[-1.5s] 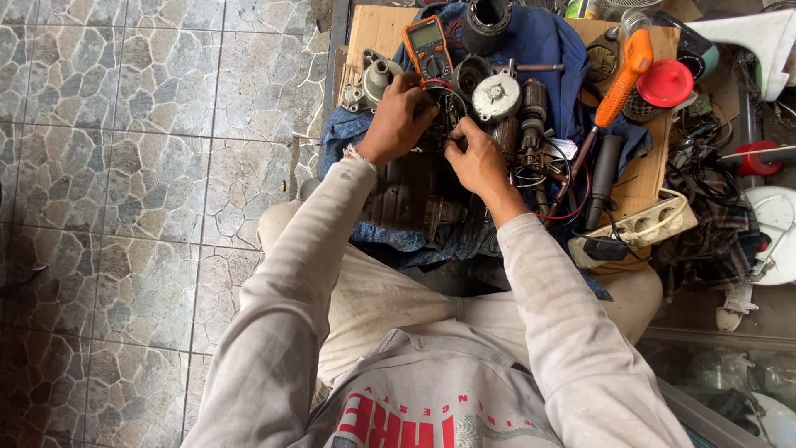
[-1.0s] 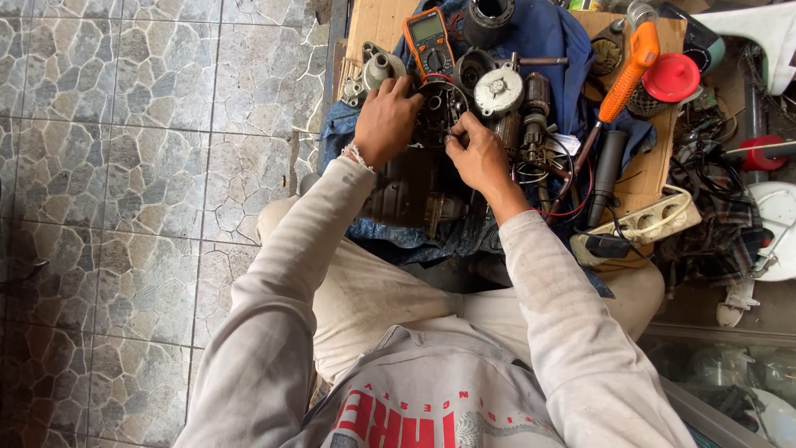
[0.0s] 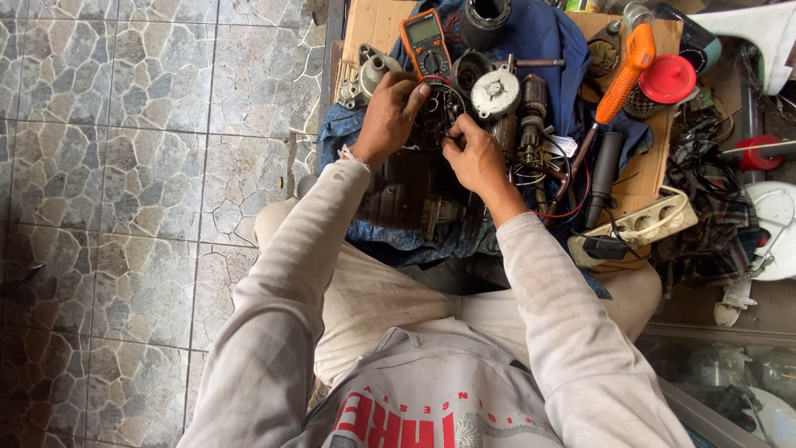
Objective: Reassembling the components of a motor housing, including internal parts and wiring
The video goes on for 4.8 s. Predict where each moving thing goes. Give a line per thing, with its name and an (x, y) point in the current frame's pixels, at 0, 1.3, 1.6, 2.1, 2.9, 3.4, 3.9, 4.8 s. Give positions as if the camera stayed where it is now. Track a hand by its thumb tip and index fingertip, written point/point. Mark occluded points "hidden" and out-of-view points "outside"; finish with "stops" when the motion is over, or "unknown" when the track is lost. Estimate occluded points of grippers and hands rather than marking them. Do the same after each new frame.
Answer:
left hand: (426, 88)/(422, 91) (432, 111)/(432, 103) (416, 107)/(422, 107) (411, 118)/(417, 115) (407, 123)/(415, 117) (435, 106)/(442, 97) (424, 140)/(421, 127) (428, 139)/(419, 129)

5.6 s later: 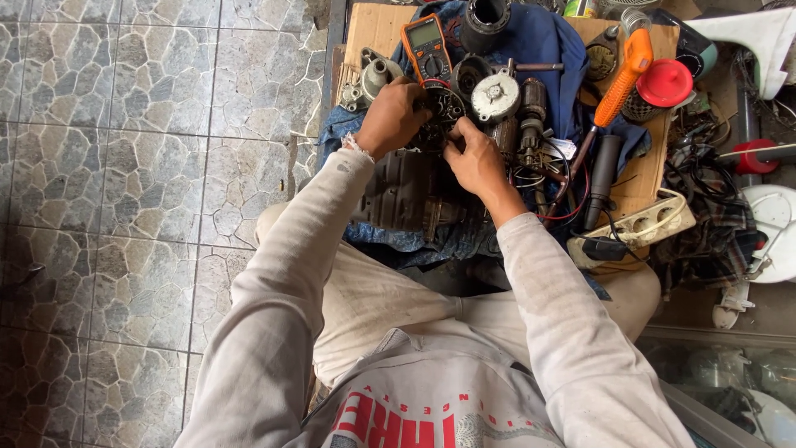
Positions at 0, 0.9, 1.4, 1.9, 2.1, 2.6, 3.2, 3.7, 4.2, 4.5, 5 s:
left hand: (423, 117)/(426, 101) (429, 139)/(426, 127) (436, 138)/(434, 114) (429, 137)/(433, 116) (434, 123)/(434, 109) (434, 133)/(440, 104) (402, 192)/(374, 148) (403, 195)/(370, 158) (404, 152)/(396, 131) (410, 136)/(407, 121) (409, 135)/(408, 123)
right hand: (448, 146)/(454, 141) (447, 147)/(454, 141) (449, 150)/(455, 142) (449, 150)/(455, 143) (449, 149)/(454, 143) (451, 149)/(458, 142) (438, 171)/(448, 139) (452, 198)/(446, 187) (435, 142)/(428, 132) (441, 139)/(437, 134) (446, 115)/(437, 99)

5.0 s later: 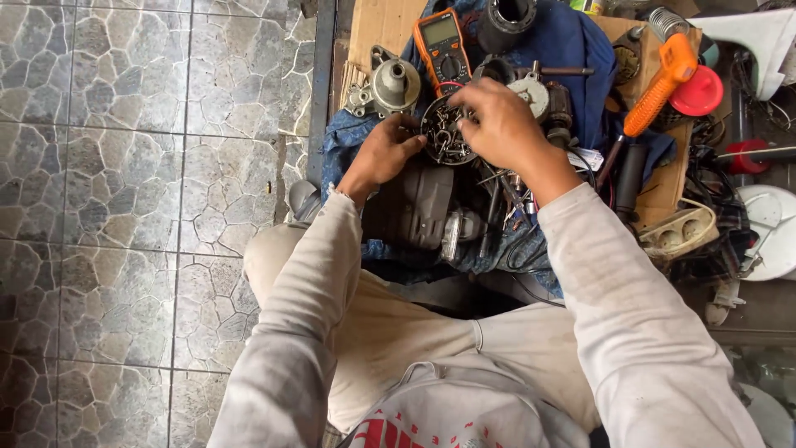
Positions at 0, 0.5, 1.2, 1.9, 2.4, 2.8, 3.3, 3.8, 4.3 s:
small metal bushing: hidden hidden hidden hidden hidden (481, 135) (485, 106) (459, 116) hidden
left hand: (421, 142)/(419, 128) (434, 147)/(426, 134) (426, 149)/(427, 145) (426, 148)/(424, 143) (432, 146)/(426, 136) (432, 147)/(426, 137) (428, 148)/(424, 141) (441, 137)/(447, 109) (418, 118)/(413, 119)
right hand: (466, 123)/(455, 105) (455, 154)/(448, 135) (478, 113)/(473, 105) (487, 114)/(481, 96) (481, 140)/(465, 119) (478, 147)/(472, 140) (478, 123)/(469, 106) (455, 126)/(452, 97) (465, 142)/(463, 134)

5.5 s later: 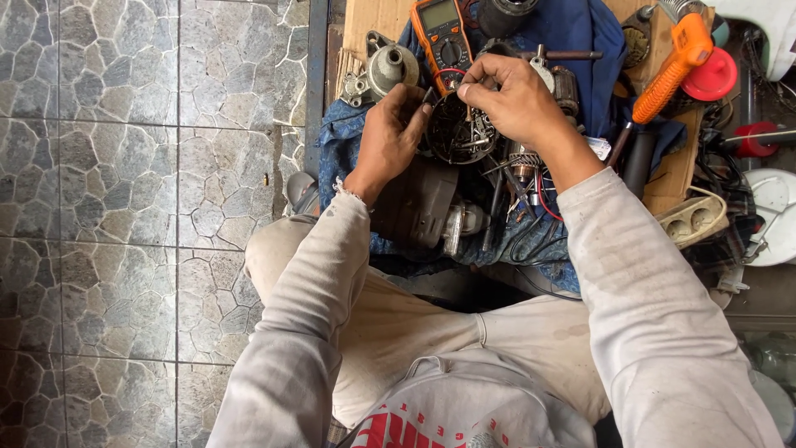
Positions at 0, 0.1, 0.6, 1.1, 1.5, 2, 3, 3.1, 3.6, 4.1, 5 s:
thin dark bolt: (427, 96) (424, 92) (414, 93) (401, 83) (398, 80) (400, 82) (424, 100) (425, 98) (415, 94) (417, 96) (404, 85)
left hand: (426, 111)/(424, 102) (425, 107)/(424, 99) (413, 106)/(409, 97) (402, 97)/(397, 89) (396, 91)/(397, 86) (399, 91)/(399, 88) (421, 112)/(420, 101) (420, 111)/(420, 101) (413, 103)/(411, 95) (416, 107)/(414, 97) (404, 100)/(401, 89)
right hand: (465, 91)/(468, 93) (462, 97)/(465, 100) (476, 109)/(475, 107) (438, 102)/(435, 105) (440, 120)/(451, 121) (419, 97)/(441, 90) (444, 113)/(452, 105) (443, 111)/(448, 103) (440, 111)/(446, 101) (440, 115)/(439, 104) (464, 99)/(453, 89)

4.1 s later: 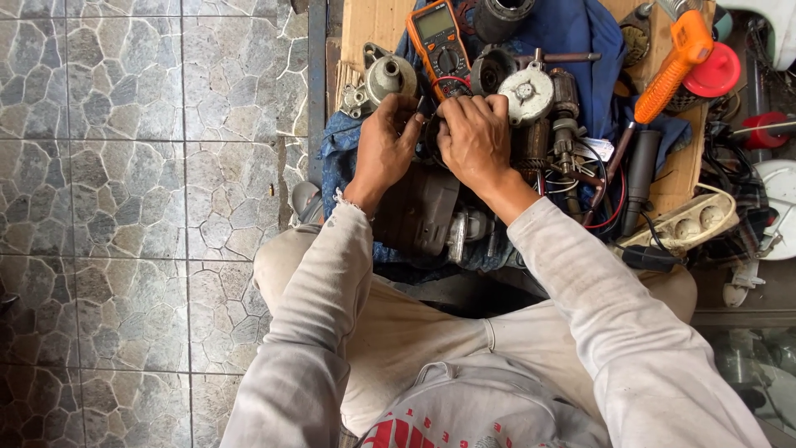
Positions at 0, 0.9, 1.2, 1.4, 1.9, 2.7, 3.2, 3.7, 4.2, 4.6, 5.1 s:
thin dark bolt: (419, 106) (406, 96) (415, 102) (416, 103) (397, 123) hidden hidden hidden hidden hidden (421, 119)
small metal nut: hidden hidden (470, 107) (455, 112) hidden hidden hidden (440, 113) (462, 102) (446, 109) (427, 117)
left hand: (419, 117)/(417, 107) (407, 110)/(404, 100) (414, 117)/(412, 107) (417, 120)/(414, 109) (391, 97)/(401, 117) (374, 145)/(381, 135) (379, 139)/(382, 133) (410, 121)/(410, 115) (384, 136)/(382, 138) (390, 139)/(383, 133) (425, 134)/(423, 120)
right hand: (443, 123)/(442, 113) (466, 107)/(456, 98) (477, 107)/(468, 95) (462, 116)/(455, 105) (412, 130)/(400, 123) (446, 120)/(444, 108) (450, 118)/(448, 110) (448, 121)/(439, 106) (468, 107)/(462, 99) (431, 137)/(426, 129) (433, 124)/(426, 113)

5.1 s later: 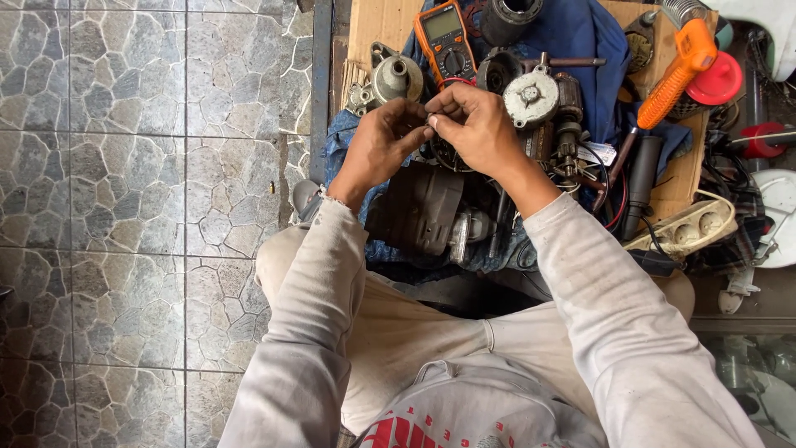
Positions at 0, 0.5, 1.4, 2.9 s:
left hand: (429, 133)/(427, 120) (424, 134)/(420, 131) (419, 135)/(423, 123) (410, 133)/(405, 124)
right hand: (437, 124)/(430, 113) (437, 118)/(434, 109) (433, 122)/(427, 112) (481, 126)/(465, 130)

